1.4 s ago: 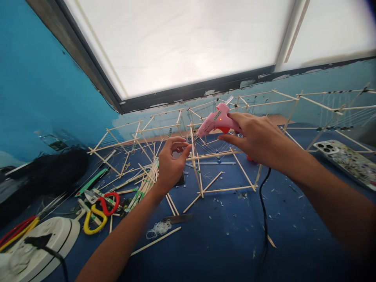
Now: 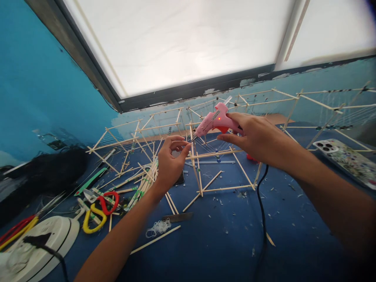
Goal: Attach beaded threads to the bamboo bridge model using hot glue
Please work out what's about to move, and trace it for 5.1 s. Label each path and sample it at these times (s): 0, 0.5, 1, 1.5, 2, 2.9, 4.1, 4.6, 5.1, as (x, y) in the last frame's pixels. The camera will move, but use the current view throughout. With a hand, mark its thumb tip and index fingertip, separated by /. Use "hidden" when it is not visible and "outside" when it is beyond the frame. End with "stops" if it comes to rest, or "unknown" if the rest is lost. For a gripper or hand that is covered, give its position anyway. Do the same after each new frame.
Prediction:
pink hot glue gun: (217, 120) (220, 119) (220, 120) (219, 120) (218, 120) (221, 120) hidden hidden (344, 180)

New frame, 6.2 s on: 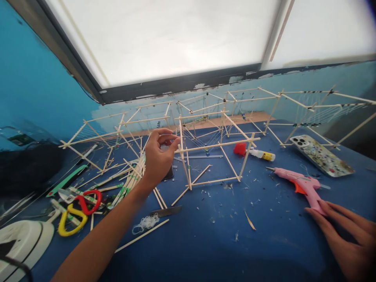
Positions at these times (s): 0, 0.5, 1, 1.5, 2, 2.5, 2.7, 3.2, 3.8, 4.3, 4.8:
small bamboo sliver: (250, 221) (250, 221) (250, 221) (246, 221) (243, 222) (215, 184) (205, 170) (180, 137) (180, 136) (219, 75) hidden

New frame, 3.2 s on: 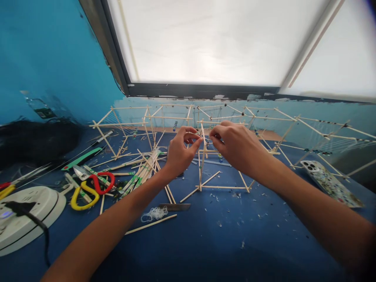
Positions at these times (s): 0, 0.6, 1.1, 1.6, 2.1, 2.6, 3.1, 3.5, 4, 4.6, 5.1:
small bamboo sliver: (207, 136) (209, 135) (260, 90) hidden hidden hidden hidden hidden hidden hidden hidden
right hand: (213, 137)/(211, 140) (214, 133)/(212, 138) (263, 93)/(259, 92) (318, 117)/(326, 125) (231, 133)/(227, 136) (211, 136)/(211, 139) (211, 137)/(211, 141) (210, 136)/(211, 140) (209, 136)/(209, 140) (208, 132)/(212, 135) (205, 126)/(210, 129)

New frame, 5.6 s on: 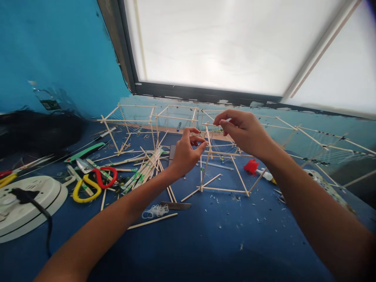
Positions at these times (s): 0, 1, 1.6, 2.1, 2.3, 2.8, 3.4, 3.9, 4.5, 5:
right hand: (222, 124)/(214, 126) (220, 124)/(228, 127) (226, 140)/(206, 136) (226, 139)/(208, 138) (225, 140)/(207, 131) (226, 140)/(208, 135) (224, 144)/(204, 139) (223, 141)/(207, 139) stops

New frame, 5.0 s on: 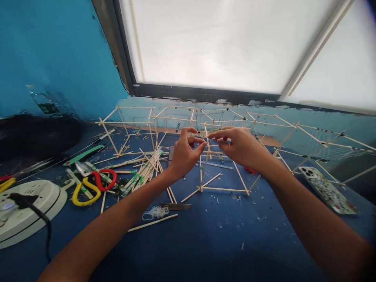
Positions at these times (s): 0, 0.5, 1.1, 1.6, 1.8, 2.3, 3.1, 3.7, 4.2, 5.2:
thin beaded thread: (207, 141) (207, 141) (207, 142) (207, 141) (207, 141) (207, 142) (196, 162) (206, 165) (222, 151) (218, 148)
left hand: (205, 144)/(198, 134) (206, 144)/(198, 134) (205, 144)/(199, 135) (206, 144)/(198, 134) (205, 145)/(198, 135) (205, 145)/(198, 135) (198, 166)/(198, 159) (207, 172)/(206, 170) (222, 158)/(215, 155) (215, 155)/(208, 155)
right hand: (221, 141)/(206, 140) (220, 141)/(206, 142) (220, 139)/(206, 138) (220, 140)/(204, 138) (220, 141)/(205, 140) (222, 141)/(206, 137) (260, 151)/(247, 149) (277, 181)/(263, 182) (232, 146)/(226, 148) (234, 152)/(237, 155)

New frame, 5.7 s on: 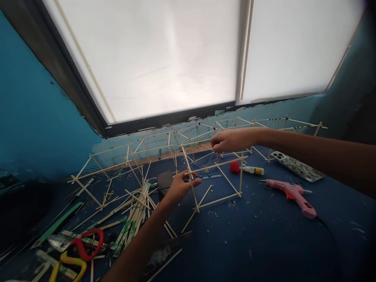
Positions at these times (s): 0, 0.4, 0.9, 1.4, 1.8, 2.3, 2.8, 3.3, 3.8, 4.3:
thin beaded thread: (209, 155) (216, 151) (208, 139) (220, 147) (218, 144) (224, 145) (224, 144) (228, 139) stops
left hand: (202, 180)/(198, 178) (173, 175)/(175, 173) (204, 142)/(206, 142) (216, 152)/(219, 154) (223, 139)/(220, 142) (215, 147)/(215, 150) (222, 154)/(222, 159) (226, 141)/(232, 139) (230, 146)/(232, 147) (232, 145)/(231, 147)
right hand: (214, 150)/(219, 154) (219, 148)/(222, 150) (212, 140)/(216, 143) (227, 145)/(229, 146) (222, 152)/(211, 147) (237, 142)/(233, 147) (231, 140)/(231, 146) (234, 141)/(231, 147) (235, 139)/(233, 147) (236, 141)/(234, 147)

